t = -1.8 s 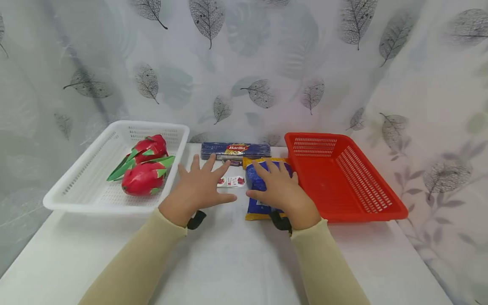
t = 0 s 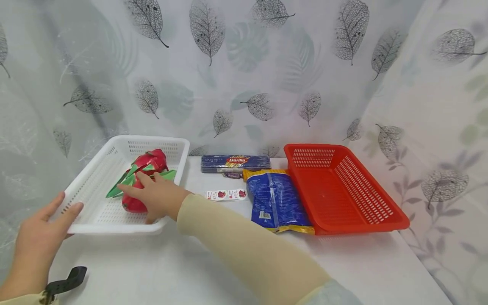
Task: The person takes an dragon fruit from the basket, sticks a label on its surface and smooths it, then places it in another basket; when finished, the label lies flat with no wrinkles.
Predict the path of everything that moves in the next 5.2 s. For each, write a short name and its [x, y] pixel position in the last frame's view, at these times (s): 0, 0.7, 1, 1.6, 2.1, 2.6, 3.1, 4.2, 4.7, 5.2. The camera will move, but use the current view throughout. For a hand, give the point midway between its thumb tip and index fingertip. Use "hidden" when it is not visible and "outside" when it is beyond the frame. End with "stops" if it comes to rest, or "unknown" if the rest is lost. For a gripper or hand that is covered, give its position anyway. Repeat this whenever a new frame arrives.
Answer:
red dragon fruit with short green tips: [139, 197] [139, 208] [130, 200] [133, 183] [199, 193] [225, 218] [232, 234] [242, 241] stops
right hand: [133, 206] [131, 214] [125, 206] [132, 191] [194, 205] [221, 235] [228, 254] [240, 251] stops

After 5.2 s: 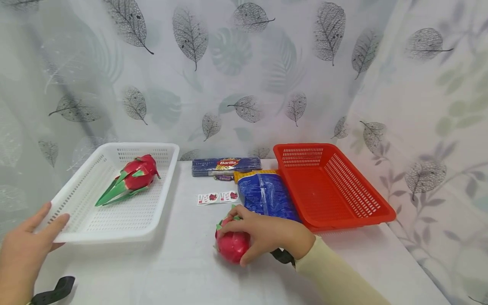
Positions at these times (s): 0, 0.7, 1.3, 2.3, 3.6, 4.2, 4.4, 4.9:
white label backing strip: [218, 197] [218, 197] [218, 197] [228, 197] [229, 169] [241, 172] [242, 176] [240, 172]
dragon fruit sticker label: [207, 198] [207, 198] [207, 198] hidden [219, 182] [242, 194] [243, 196] [242, 192]
left hand: [54, 210] [88, 187] [219, 194] [218, 199] [232, 175] [237, 174] [240, 178] [243, 182]
right hand: [231, 251] [240, 200] [250, 192] [249, 193] [244, 188] [241, 181] stops

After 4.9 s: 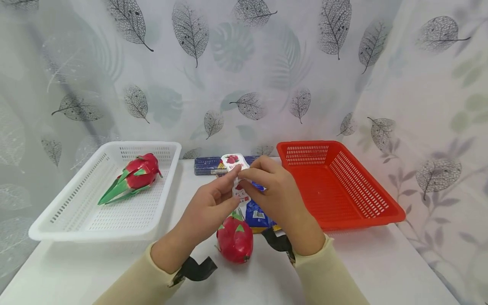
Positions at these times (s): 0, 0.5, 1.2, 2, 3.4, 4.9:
red dragon fruit with short green tips: [235, 239] [235, 239] [235, 239] [235, 239] [227, 214] [223, 214]
white label backing strip: [236, 171] [230, 168] [220, 168] hidden [210, 183] [210, 183]
dragon fruit sticker label: [242, 191] [239, 191] [236, 184] [239, 189] [238, 207] [231, 213]
left hand: [243, 181] [234, 175] [219, 164] [213, 189] [234, 214] [229, 217]
right hand: [240, 181] [240, 182] [242, 185] [246, 182] [240, 196] [227, 212]

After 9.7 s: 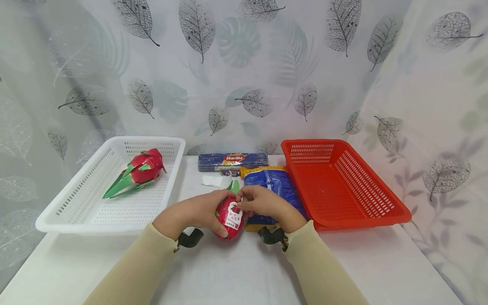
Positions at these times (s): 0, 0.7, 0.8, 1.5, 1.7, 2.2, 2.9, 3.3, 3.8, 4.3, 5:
red dragon fruit with short green tips: [230, 216] [227, 214] [227, 213] [222, 214] [223, 215] [222, 234] [218, 233] [236, 214] [296, 179] [338, 174] [355, 195]
white label backing strip: [215, 180] [216, 189] [215, 190] [210, 190] [210, 189] [212, 184] stops
dragon fruit sticker label: [234, 215] [233, 210] [234, 210] [230, 214] [230, 214] [231, 232] [227, 238] [250, 223] [313, 192] [355, 180] [368, 197]
left hand: [234, 215] [226, 204] [222, 201] [214, 197] [213, 198] [212, 198] [213, 194] [216, 176] [262, 206] [317, 213] [321, 210]
right hand: [238, 205] [229, 203] [226, 204] [220, 218] [220, 218] [217, 239] [212, 238] [235, 218] [297, 182] [338, 179] [355, 202]

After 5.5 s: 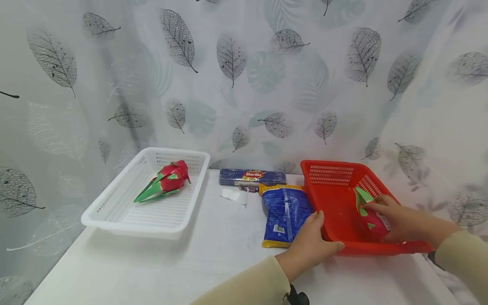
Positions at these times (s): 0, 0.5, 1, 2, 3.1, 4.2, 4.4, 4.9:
red dragon fruit with long green leaves: [170, 179] [170, 179] [170, 179] [170, 179] [170, 179] [166, 183] [165, 183] [163, 207]
dragon fruit sticker label: [384, 221] [383, 225] [380, 224] [380, 224] [376, 215] stops
right hand: [373, 226] [371, 233] [371, 231] [371, 232] [367, 214] [156, 183] [171, 186] [158, 203]

